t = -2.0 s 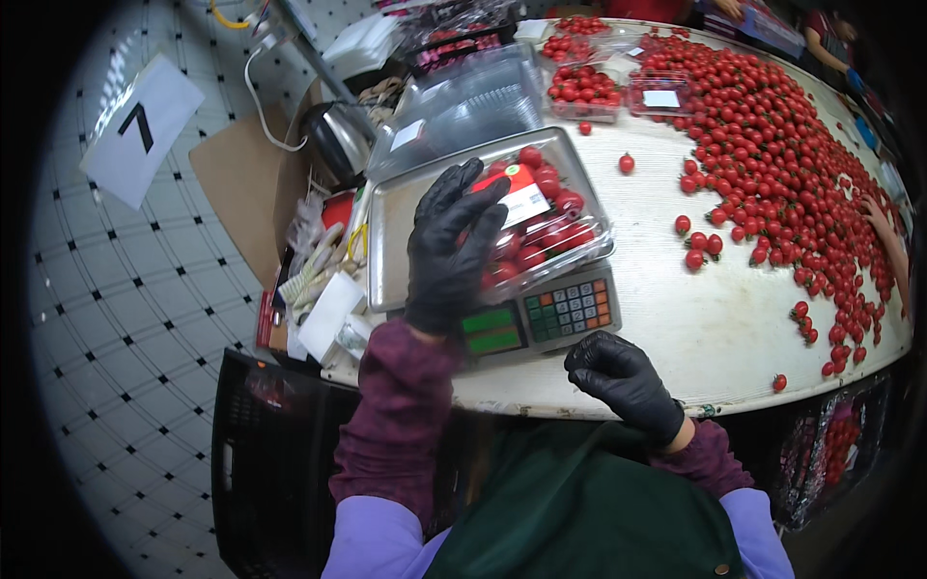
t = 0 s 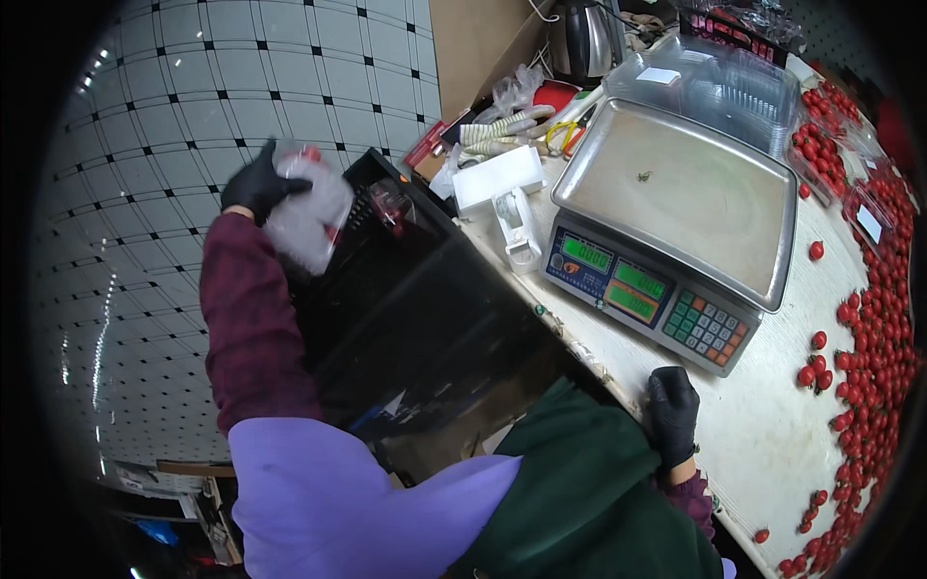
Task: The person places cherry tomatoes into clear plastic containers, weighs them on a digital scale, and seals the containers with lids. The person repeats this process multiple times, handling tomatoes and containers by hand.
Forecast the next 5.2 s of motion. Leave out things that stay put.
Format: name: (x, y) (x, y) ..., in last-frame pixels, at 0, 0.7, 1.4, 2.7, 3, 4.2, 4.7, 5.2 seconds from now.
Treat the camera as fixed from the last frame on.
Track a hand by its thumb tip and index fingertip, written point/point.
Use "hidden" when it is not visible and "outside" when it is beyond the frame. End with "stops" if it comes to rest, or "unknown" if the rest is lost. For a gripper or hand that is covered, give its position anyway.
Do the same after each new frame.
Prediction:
clear hinged container of cherry tomatoes: (826, 166) (826, 166) (826, 166) (826, 166) (826, 166) (840, 208) (820, 321) (795, 316)
left hand: (303, 189)/(266, 142) (362, 165)/(356, 152) (628, 404)/(658, 395) (621, 422)/(645, 408) (625, 417)/(646, 407) (637, 412)/(654, 402) (760, 379)/(763, 369) (750, 394)/(752, 381)
right hand: (652, 381)/(656, 378) (641, 379)/(645, 378) (769, 272)/(784, 250) (797, 255)/(807, 232) (784, 198)/(787, 185) (844, 299)/(846, 301) (770, 486)/(784, 478) (779, 380)/(790, 366)

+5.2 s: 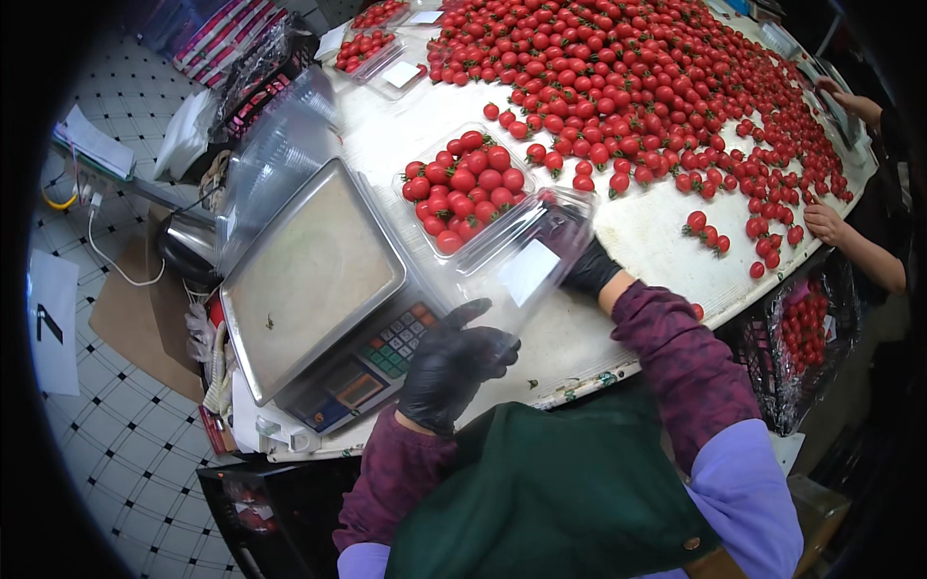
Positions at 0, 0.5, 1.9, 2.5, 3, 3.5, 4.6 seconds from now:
clear hinged container of cherry tomatoes: (475, 207) (520, 264) (536, 213) (537, 221) (537, 222) (542, 232) (543, 245)
left hand: (480, 335)/(487, 308) (490, 417)/(487, 371) (465, 241)/(468, 225) (460, 235)/(470, 230) (460, 237)/(467, 229) (451, 240)/(470, 231) (461, 249)/(469, 243)
right hand: (538, 243)/(532, 223) (597, 224)/(601, 199) (609, 210)/(606, 202) (618, 203)/(610, 198) (617, 202)/(607, 194) (620, 207)/(608, 203) (605, 220)/(601, 219)

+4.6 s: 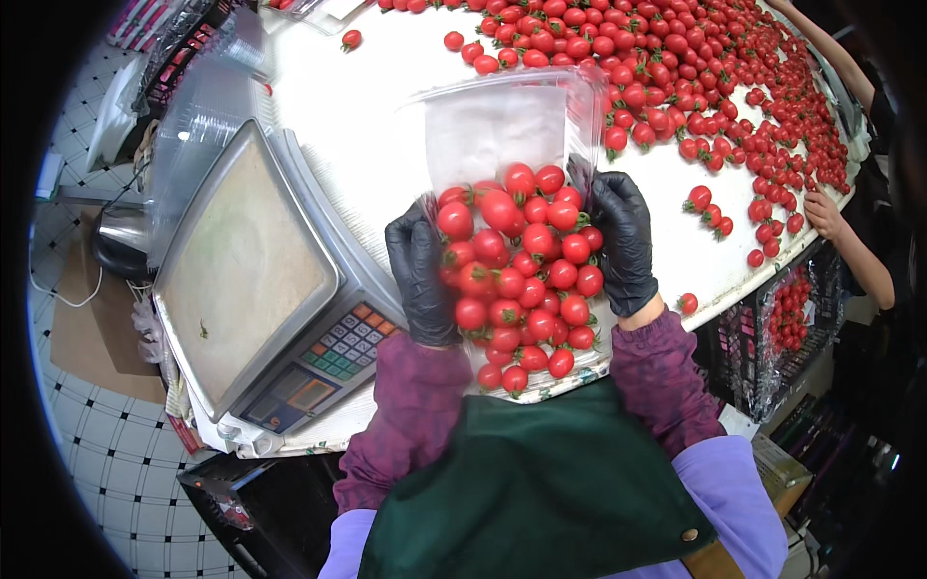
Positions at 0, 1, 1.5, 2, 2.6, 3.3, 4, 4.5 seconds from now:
left hand: (413, 219)/(424, 208) (522, 286)/(539, 256) (462, 192)/(460, 148) (520, 288)/(507, 252) (489, 293)/(482, 248) (507, 344)/(495, 260) (460, 204)/(444, 145) (492, 373)/(491, 342)
right hand: (597, 184)/(591, 182) (561, 263)/(583, 227) (567, 250)/(580, 230) (567, 230)/(573, 198) (588, 263)/(601, 220) (527, 348)/(520, 266) (583, 168)/(576, 121) (600, 306)/(608, 268)

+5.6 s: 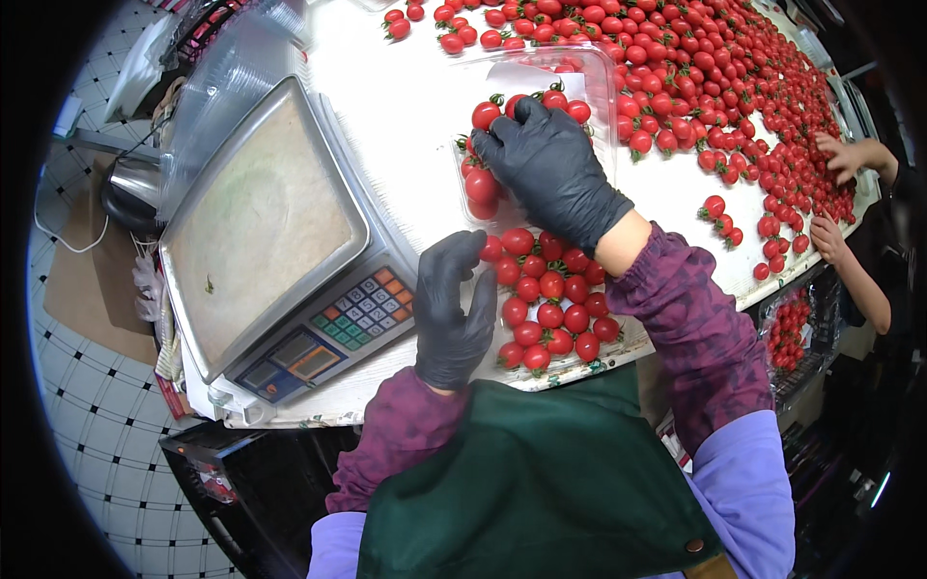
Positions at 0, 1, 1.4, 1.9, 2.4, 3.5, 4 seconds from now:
clear hinged container of cherry tomatoes: (533, 181) (533, 179) (531, 179) (531, 180) (531, 183) (539, 322) (552, 367)
red cherry tomato: hidden (583, 216) (566, 198) (588, 182) (588, 182) hidden hidden
left hand: (483, 271)/(482, 235) (497, 265)/(450, 215) (500, 261)/(458, 214) (499, 261)/(458, 214) (466, 232)/(441, 193) (457, 355)/(511, 306) (483, 395)/(506, 357)
right hand: (508, 159)/(485, 136) (588, 242)/(597, 195) (579, 209)/(573, 166) (625, 182)/(621, 142) (617, 217)/(615, 182) (650, 296)/(594, 293) (658, 333)/(610, 334)

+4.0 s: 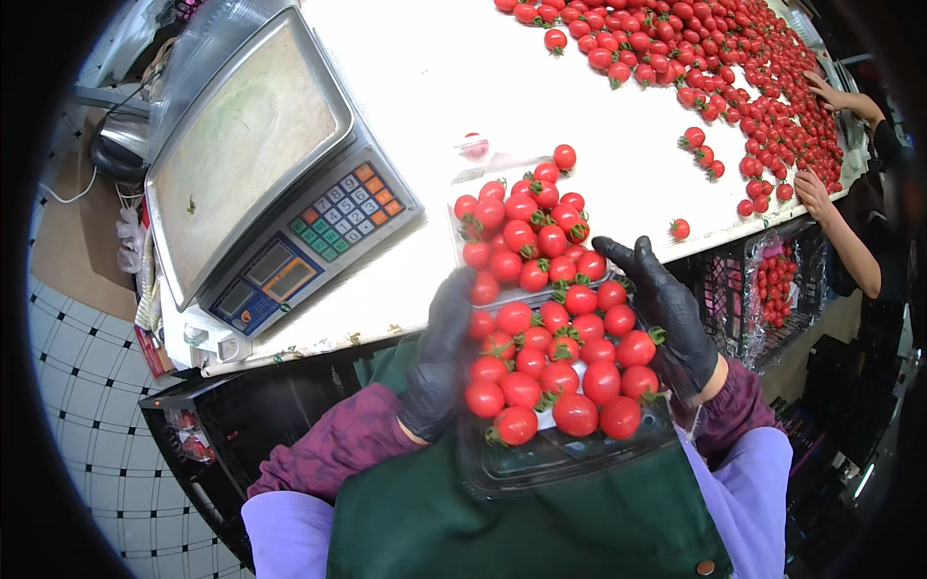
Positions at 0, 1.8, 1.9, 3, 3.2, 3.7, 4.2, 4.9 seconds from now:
clear hinged container of cherry tomatoes: (533, 268) (515, 170) (515, 170) (515, 170) (515, 170) (515, 170) (515, 170) (517, 191)
red cherry tomato: hidden (577, 112) (577, 112) (575, 132) hidden hidden hidden hidden
oval red cherry tomato: hidden (460, 227) (460, 227) (460, 211) (460, 214) (470, 218) (518, 208) hidden
left hand: (461, 290)/(486, 263) (445, 259)/(440, 199) (447, 255)/(447, 196) (458, 226)/(470, 187) (467, 232)/(462, 196) (460, 232)/(467, 194) (461, 229)/(462, 201) (443, 243)/(485, 257)
right hand: (643, 240)/(592, 248) (614, 207)/(618, 178) (609, 203)/(614, 172) (574, 142)/(572, 117) (580, 129)/(585, 114) (506, 237)/(488, 182) (521, 226)/(512, 183) (628, 79)/(616, 70)

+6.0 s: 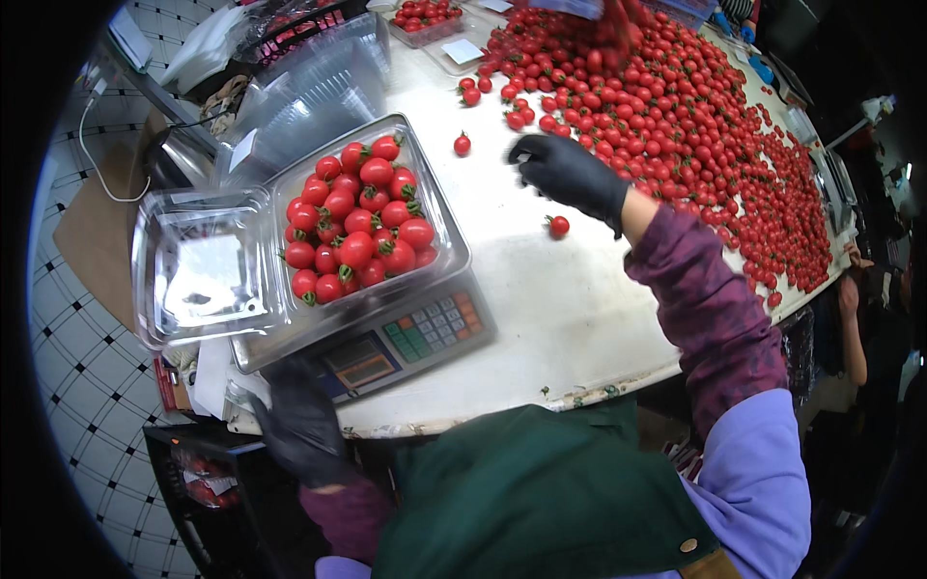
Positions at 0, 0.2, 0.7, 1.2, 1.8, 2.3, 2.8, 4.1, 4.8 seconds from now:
handful of cherry tomatoes: hidden hidden hidden (594, 268) (345, 217) hidden hidden hidden hidden
red cherry tomato: hidden hidden hidden hidden hidden hidden (367, 171) (489, 151) hidden
left hand: (253, 400)/(272, 361) (398, 402)/(413, 393) (461, 397)/(453, 378) (563, 378)/(572, 336) (558, 370)/(559, 339) (559, 368)/(559, 340) (486, 372)/(479, 344) (226, 406)/(232, 375) (250, 381)/(263, 347)
right hand: (516, 169)/(510, 167) (548, 232)/(552, 216) (471, 166)/(462, 149) (590, 254)/(583, 231) (369, 227)/(312, 204) (388, 133)/(372, 116) (377, 195)/(357, 157) (492, 139)/(477, 130) (369, 183)/(348, 145)

